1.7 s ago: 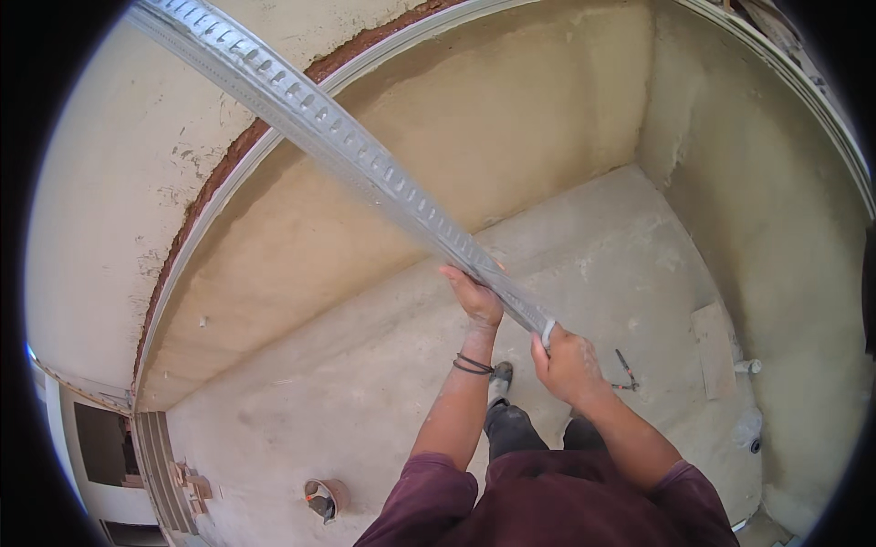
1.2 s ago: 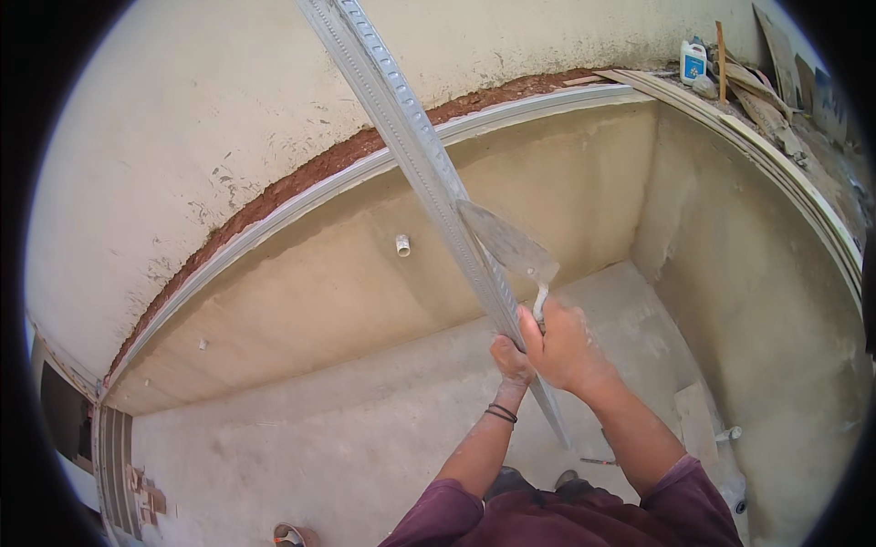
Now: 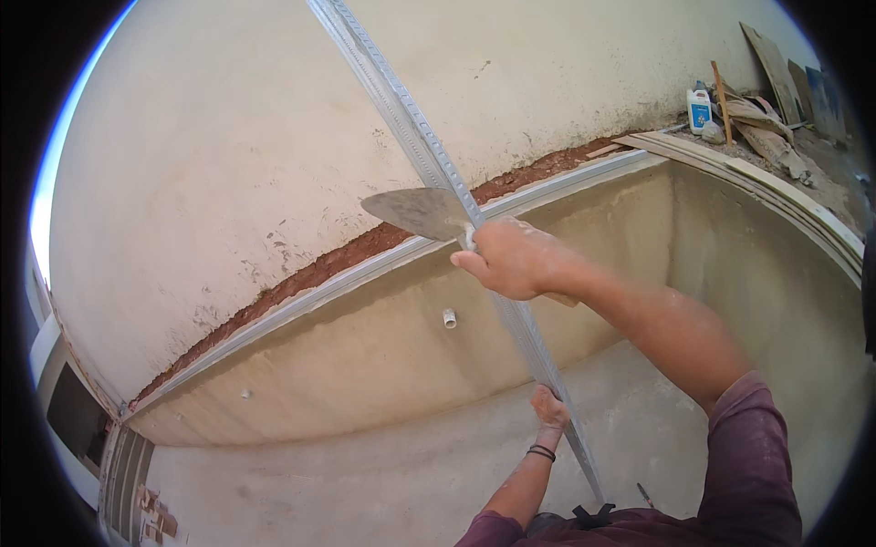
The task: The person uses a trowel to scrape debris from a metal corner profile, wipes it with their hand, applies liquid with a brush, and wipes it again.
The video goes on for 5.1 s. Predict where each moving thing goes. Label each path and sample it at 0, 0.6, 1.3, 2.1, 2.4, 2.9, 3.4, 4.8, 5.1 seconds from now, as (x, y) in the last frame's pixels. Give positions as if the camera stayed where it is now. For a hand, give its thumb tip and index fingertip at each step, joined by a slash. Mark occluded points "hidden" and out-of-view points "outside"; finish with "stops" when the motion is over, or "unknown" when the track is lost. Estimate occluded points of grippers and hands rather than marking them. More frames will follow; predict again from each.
long metal profile: (506, 301) (523, 303) (495, 305) (497, 303) (498, 302) (502, 304) (502, 310) (490, 284) (484, 286)
pointed trowel with wooden handle: (427, 213) (626, 394) (568, 371) (574, 353) (578, 379) (580, 327) (589, 416) (552, 319) (532, 312)
left hand: (543, 386)/(552, 391) (527, 364)/(563, 362) (519, 377)/(537, 357) (523, 378)/(547, 369) (526, 383)/(549, 375) (524, 382)/(554, 377) (516, 376)/(550, 377) (522, 370)/(549, 364) (520, 376)/(547, 378)
right hand: (456, 248)/(491, 259) (620, 429)/(620, 420) (583, 409)/(586, 399) (589, 399)/(590, 395) (594, 417)/(597, 411) (588, 385)/(589, 389) (596, 449)/(593, 460) (552, 354)/(556, 372) (532, 347)/(541, 364)

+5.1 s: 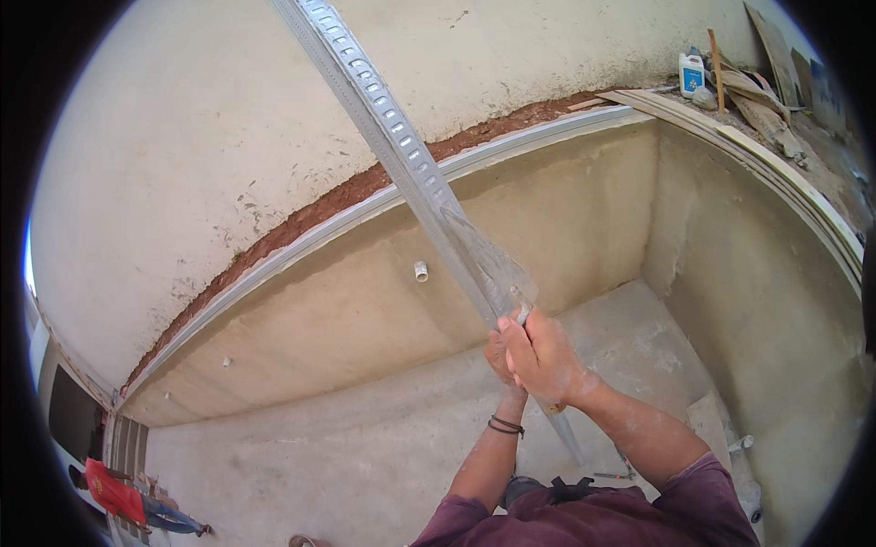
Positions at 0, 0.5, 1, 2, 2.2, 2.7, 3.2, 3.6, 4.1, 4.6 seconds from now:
long metal profile: (454, 239) (473, 243) (472, 243) (475, 249) (479, 252) (487, 251) (476, 254) (476, 252) (473, 258) (491, 252)
pointed trowel with wooden handle: (497, 269) (538, 307) (522, 248) (530, 254) (536, 273) (553, 266) (542, 248) (565, 311) (561, 314) (568, 275)
left hand: (492, 334)/(520, 337) (502, 334)/(530, 331) (490, 342)/(525, 342) (500, 344)/(529, 348) (505, 348)/(529, 358) (509, 348)/(529, 362) (504, 349)/(523, 354) (501, 348)/(531, 350) (503, 349)/(530, 352) (510, 342)/(534, 354)
right hand: (495, 307)/(507, 326) (547, 354)/(540, 369) (535, 315)/(538, 322) (544, 313)/(556, 311) (558, 322)/(573, 316) (584, 318)/(603, 308) (574, 296)/(595, 293) (587, 353)/(598, 347) (592, 352)/(610, 343) (574, 337)/(585, 334)

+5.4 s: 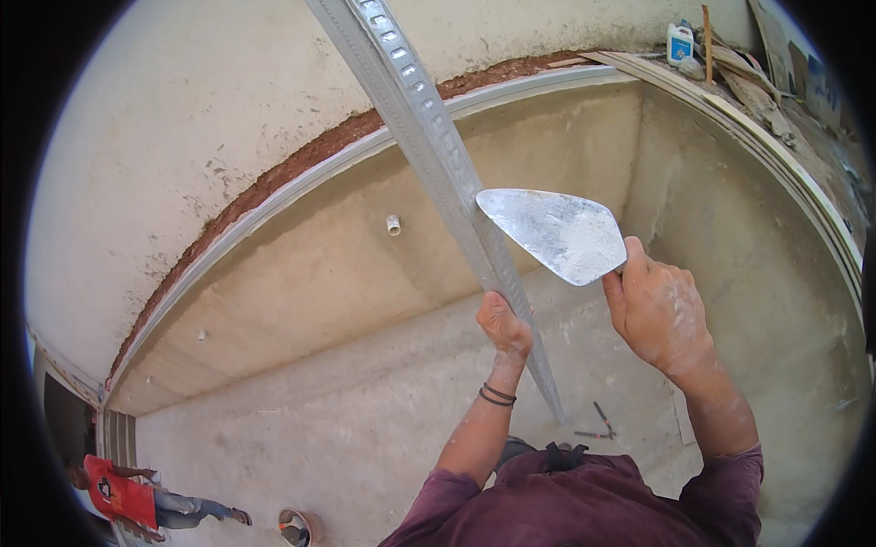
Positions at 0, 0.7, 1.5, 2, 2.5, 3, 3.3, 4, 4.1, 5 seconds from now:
pointed trowel with wooden handle: (561, 235) (549, 262) (572, 252) (554, 252) (556, 246) (558, 249) (565, 212) (558, 294) (559, 292) (524, 168)
left hand: (492, 293)/(512, 307) (485, 284)/(512, 290) (489, 284)/(513, 296) (488, 288)/(515, 296) (488, 288)/(513, 298) (492, 289)/(516, 301) (492, 288)/(515, 300) (490, 291)/(520, 286) (489, 290)/(518, 282) (489, 296)/(519, 294)
right hand: (604, 272)/(627, 267) (578, 304)/(591, 297) (589, 296)/(596, 293) (589, 290)/(607, 281) (575, 294)/(586, 289) (594, 290)/(614, 281) (571, 280)/(574, 282) (583, 332)/(595, 325) (586, 329)/(597, 322) (568, 233)/(586, 226)

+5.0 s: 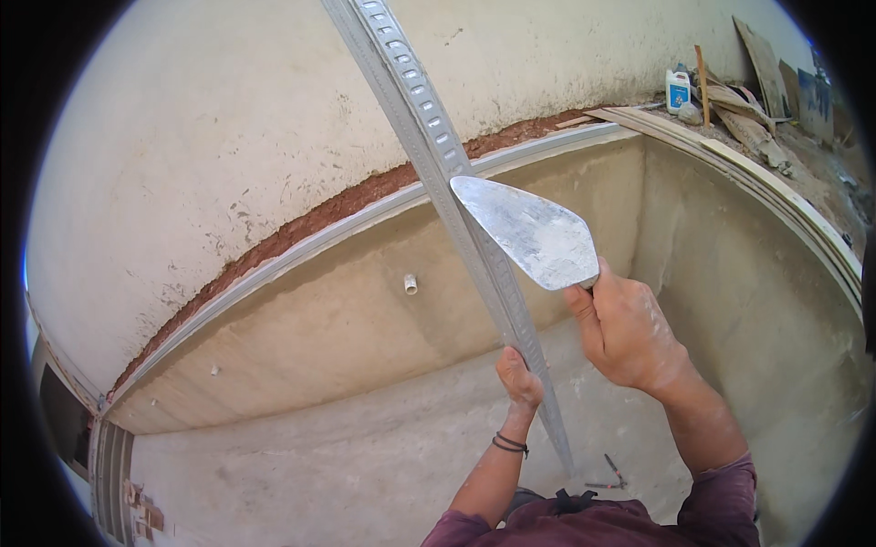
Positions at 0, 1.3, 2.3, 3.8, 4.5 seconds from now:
long metal profile: (479, 249) (456, 211) (462, 196) (439, 148) (192, 277)
pointed trowel with wooden handle: (534, 234) (526, 259) (503, 231) outside (495, 369)
left hand: (503, 351)/(530, 349) (496, 331)/(532, 326) (514, 339)/(538, 332) (506, 335)/(532, 332) (126, 254)/(172, 210)
right hand: (572, 289)/(588, 282) (534, 348)/(535, 354) (484, 323)/(496, 322) outside (486, 428)/(494, 413)

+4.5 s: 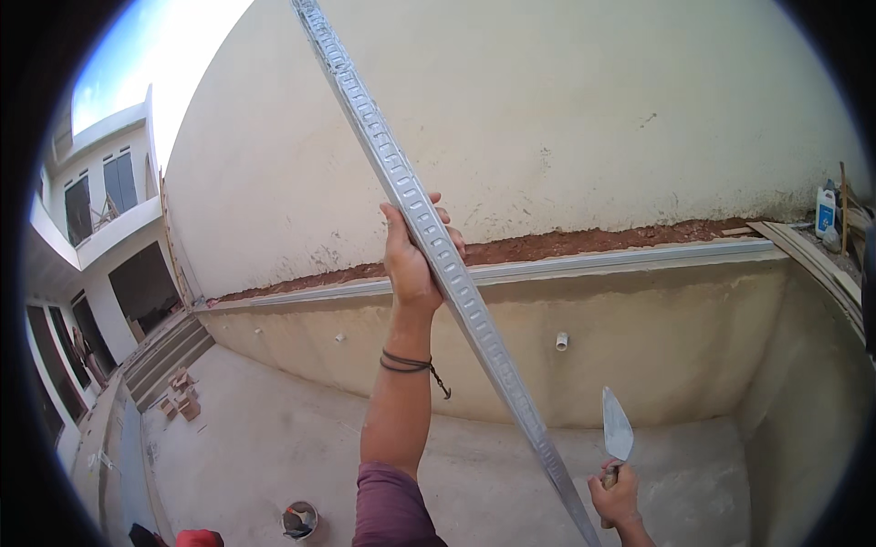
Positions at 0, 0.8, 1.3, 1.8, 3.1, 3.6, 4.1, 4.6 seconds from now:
long metal profile: (441, 257) (280, 325) (272, 337) (276, 342) (265, 333) (270, 333) (269, 341) (241, 341)
pointed trowel with wooden handle: (617, 429) (401, 373) (311, 355) (295, 363) (270, 338) (251, 314) (290, 340) (287, 361)
left hand: (384, 209)/(439, 198) (250, 304)/(270, 301) (260, 333)/(277, 330) (266, 344)/(282, 341) (274, 354)/(287, 353) (285, 360)/(298, 360) (283, 368)/(298, 367) (239, 350)/(252, 344)
right hand: (587, 476)/(599, 466) (392, 403)/(401, 411) (316, 362)/(323, 357) (300, 364)/(303, 357) (272, 340)/(277, 331) (256, 320)/(262, 310) (287, 346)/(295, 341) (284, 366)/(291, 362)

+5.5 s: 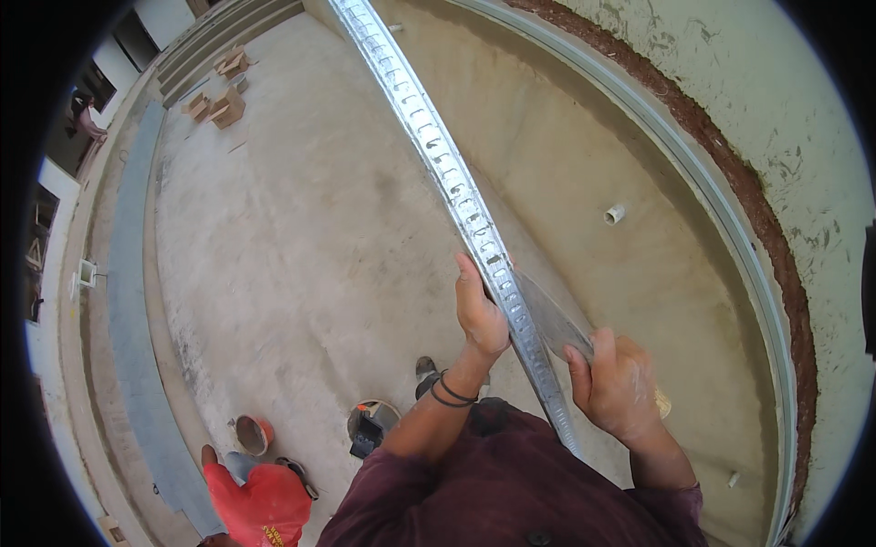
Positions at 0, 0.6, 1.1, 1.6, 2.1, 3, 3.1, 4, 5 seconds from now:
long metal profile: (465, 205) (455, 158) (436, 131) (439, 126) (426, 148) (418, 132) (416, 131) (415, 133) (413, 138)
pointed trowel with wooden handle: (557, 323) (504, 196) (431, 66) (540, 224) (498, 253) (498, 236) (493, 240) (494, 234) (484, 246)
left hand: (451, 256)/(504, 258) (448, 223)/(497, 231) (446, 216)/(499, 227) (441, 194)/(491, 205) (419, 195)/(469, 202) (422, 196)/(465, 201) (421, 196)/(464, 205) (420, 200)/(461, 203) (418, 203)/(463, 216)
right hand: (570, 350)/(592, 351) (512, 226)/(542, 223) (451, 95)/(478, 88) (554, 242)/(561, 227) (494, 281)/(524, 232) (497, 244)/(514, 220) (493, 251)/(510, 224) (495, 240)/(509, 221) (487, 251)/(503, 228)

